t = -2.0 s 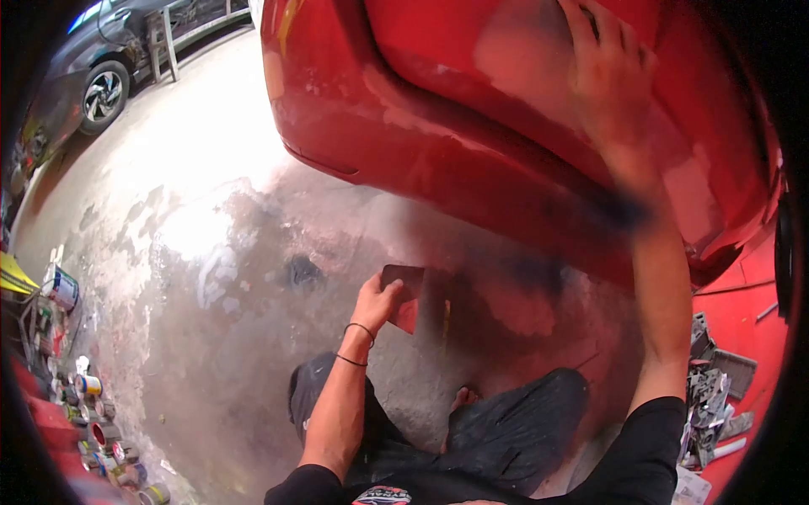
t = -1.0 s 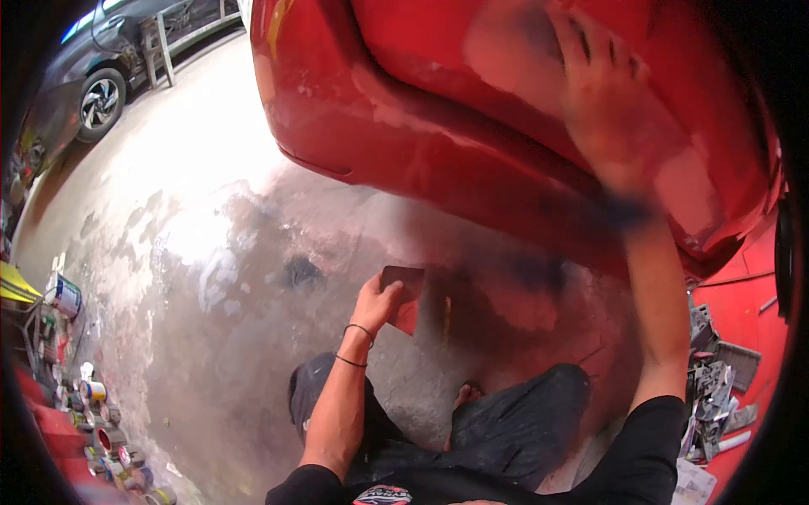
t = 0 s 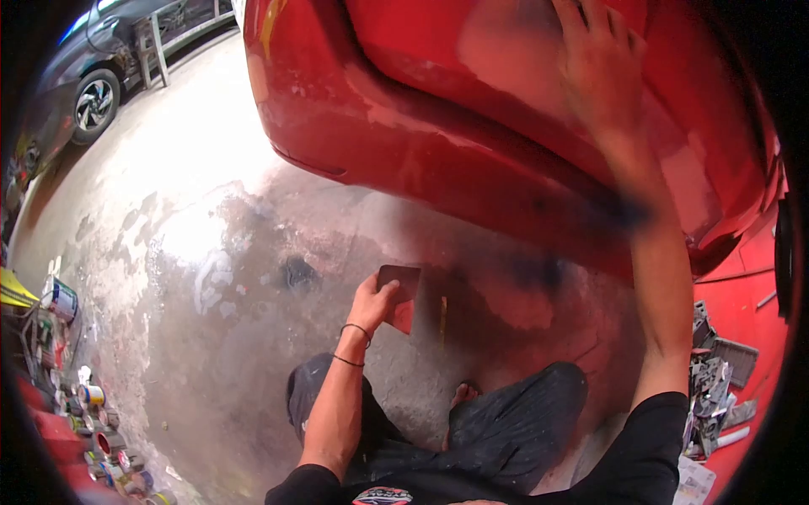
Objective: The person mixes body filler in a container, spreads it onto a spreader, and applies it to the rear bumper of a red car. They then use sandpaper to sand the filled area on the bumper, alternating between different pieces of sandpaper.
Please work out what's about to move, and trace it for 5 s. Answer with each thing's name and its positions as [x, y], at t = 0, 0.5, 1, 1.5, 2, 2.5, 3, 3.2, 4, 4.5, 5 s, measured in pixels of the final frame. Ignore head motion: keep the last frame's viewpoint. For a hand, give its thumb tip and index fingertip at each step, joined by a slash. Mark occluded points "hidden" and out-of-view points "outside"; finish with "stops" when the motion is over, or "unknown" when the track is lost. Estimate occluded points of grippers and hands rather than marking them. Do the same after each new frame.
metal plate with pink filler: [398, 297] [399, 298] [400, 300] [395, 301] [397, 300] [396, 299] [400, 298] [401, 298] [409, 281] [407, 293] [376, 269]
metal filler spreader blade: [556, 18] [502, 104] [573, 38] [540, 103] [535, 69] [592, 62] [548, 134] [599, 55] [511, 242] [458, 318] [479, 309]
left hand: [396, 281]/[396, 273] [395, 283]/[396, 274] [398, 283]/[398, 275] [392, 286]/[393, 276] [394, 284]/[395, 273] [393, 283]/[394, 275] [397, 282]/[398, 274] [397, 283]/[399, 276] [390, 271]/[396, 263] [386, 284]/[395, 274] [353, 270]/[351, 254]
right hand: [571, 35]/outside [525, 128]/[502, 89] [593, 66]/[585, 19] [566, 128]/[540, 84] [562, 87]/[539, 47] [610, 86]/[590, 37] [566, 160]/[549, 115] [610, 85]/[593, 33] [524, 264]/[504, 235] [460, 332]/[443, 311] [498, 330]/[471, 314]

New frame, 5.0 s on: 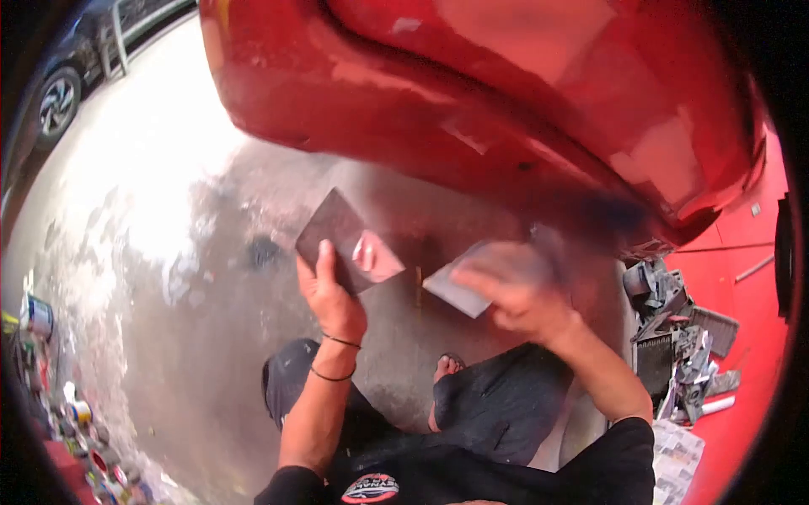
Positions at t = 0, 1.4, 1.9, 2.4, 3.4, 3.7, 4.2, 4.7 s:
metal plate with pink filler: [348, 242] [382, 255] [373, 256] [374, 255] [377, 257] [439, 257] [504, 274] [574, 259]
metal filler spreader blade: [465, 280] [605, 11] [530, 96] [603, 37] [528, 99] [537, 247] [561, 321] [536, 336]
left hand: [322, 245]/[319, 227] [367, 248]/[365, 237] [358, 249]/[357, 238] [360, 248]/[357, 237] [362, 251]/[360, 239] [411, 251]/[412, 232] [477, 259]/[493, 247] [558, 261]/[555, 248]
right hand: [486, 303]/[457, 287] [625, 48]/[622, 0] [555, 130]/[543, 84] [618, 60]/[607, 20] [550, 135]/[540, 90] [531, 257]/[525, 224] [548, 345]/[550, 319] [549, 334]/[547, 318]

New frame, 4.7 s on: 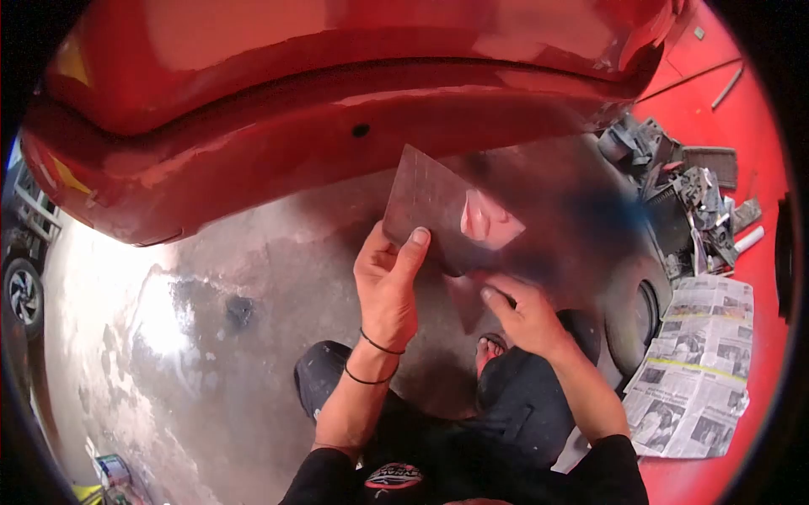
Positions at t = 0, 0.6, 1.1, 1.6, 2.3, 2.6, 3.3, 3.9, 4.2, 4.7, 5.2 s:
metal plate with pink filler: [449, 212] [465, 229] [462, 282] [462, 283] [618, 209] [540, 193] [632, 168] [450, 70] [449, 58] stops
metal filler spreader blade: [470, 300] [501, 288] [506, 293] [504, 297] [596, 298] [573, 274] [608, 186] [627, 94] [572, 39] [555, 56] [554, 29]
left hand: [423, 229]/[419, 212] [495, 102]/[511, 33] [571, 59]/[599, 39] [527, 45]/[565, 14] [601, 237]/[599, 215] [530, 202]/[518, 179] [638, 159]/[619, 132] [429, 46]/[409, 35] [424, 35]/[405, 28] [436, 31]/[421, 24] [437, 31]/[420, 24]
right hand: [484, 293]/[477, 274] [498, 256]/[498, 263] [492, 286]/[493, 286] [496, 286]/[495, 285] [613, 258]/[606, 270] [574, 277]/[580, 237] [609, 208]/[622, 185] [658, 89]/[629, 58] [555, 42]/[570, 17] [544, 61]/[549, 37] [537, 34]/[544, 14]

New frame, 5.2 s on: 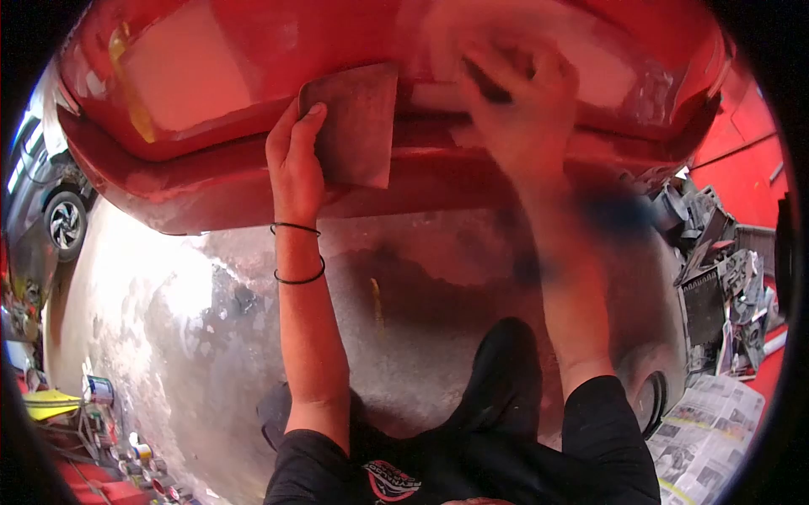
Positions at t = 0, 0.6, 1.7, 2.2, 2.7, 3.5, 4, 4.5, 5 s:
metal plate with pink filler: [350, 125] [348, 126] [426, 201] [406, 208] [354, 162] [352, 163] [352, 164] stops
metal filler spreader blade: [490, 69] [500, 54] [473, 263] [494, 240] [553, 67] [554, 56] [531, 127] [534, 49] [511, 95]
left hand: [314, 107]/[323, 92] [310, 107]/[320, 93] [424, 196]/[433, 172] [403, 214]/[368, 170] [333, 156]/[328, 129] [326, 159]/[326, 133] [324, 159]/[327, 136] [323, 159]/[326, 133] [318, 162]/[320, 134]
right hand: [467, 79]/[470, 51] [482, 59]/[493, 9] [475, 329]/[466, 320] [485, 297]/[469, 265] [529, 71]/[559, 34] [537, 62]/[556, 29] [510, 131]/[524, 98] [516, 55]/[528, 18] [487, 108]/[500, 73]

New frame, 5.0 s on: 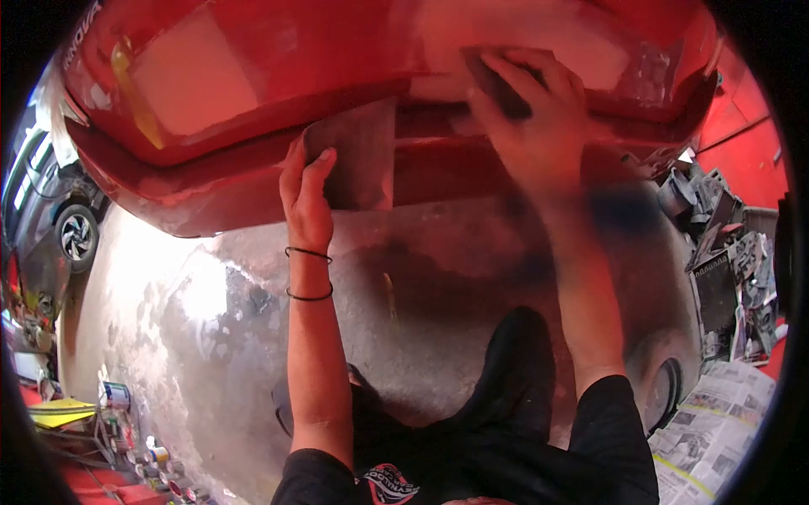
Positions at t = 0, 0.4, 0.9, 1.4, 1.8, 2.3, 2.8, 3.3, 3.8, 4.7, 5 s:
metal plate with pink filler: [351, 155] [333, 152] [321, 152] stops
metal filler spreader blade: [501, 81] [458, 41] [448, 111] [458, 36] [454, 108] [481, 40] [472, 53] [475, 111] [485, 32] [513, 86] [541, 41]
left hand: [325, 154]/[326, 130] [297, 155]/[296, 131] [281, 156]/[283, 131] unknown
right hand: [479, 95]/[488, 61] [427, 51]/[431, 15] [426, 125]/[430, 92] [438, 45]/[446, 11] [441, 116]/[446, 86] [462, 47]/[470, 15] [449, 54]/[455, 24] [451, 118]/[453, 90] [468, 36]/[470, 5] [490, 95]/[508, 60] [520, 46]/[540, 10]

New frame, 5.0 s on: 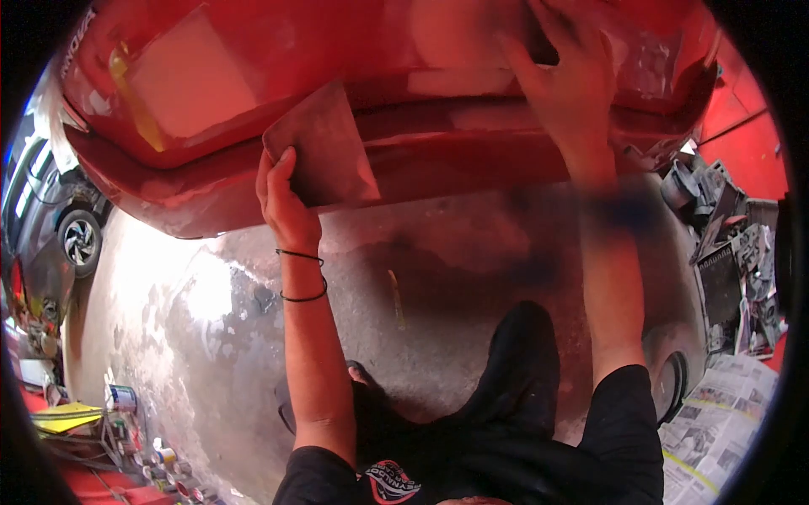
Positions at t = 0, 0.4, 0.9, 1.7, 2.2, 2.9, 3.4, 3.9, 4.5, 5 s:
metal plate with pink filler: [322, 149] [323, 147] [320, 148] [376, 143] [446, 160] [328, 149] [341, 160] stops
metal filler spreader blade: [537, 32] [499, 108] [492, 114] [475, 218] [553, 183] [630, 143] [626, 117] [647, 110] [618, 62] [603, 71]
left hand: [281, 154]/[286, 129] [283, 153]/[287, 127] [278, 153]/[281, 128] [335, 153]/[343, 128] [411, 142]/[414, 120] [292, 148]/[303, 130] [310, 157]/[315, 150] [306, 155]/[302, 142] [306, 154]/[299, 143] [305, 159]/[294, 148]
right hand: [516, 38]/[535, 1] [484, 116]/[502, 85] [470, 123]/[494, 90] [476, 295]/[459, 265] [542, 220]/[531, 187] [640, 145]/[629, 116] [611, 114]/[617, 93] [640, 108]/[644, 90] [604, 63]/[615, 32] [588, 74]/[588, 50]

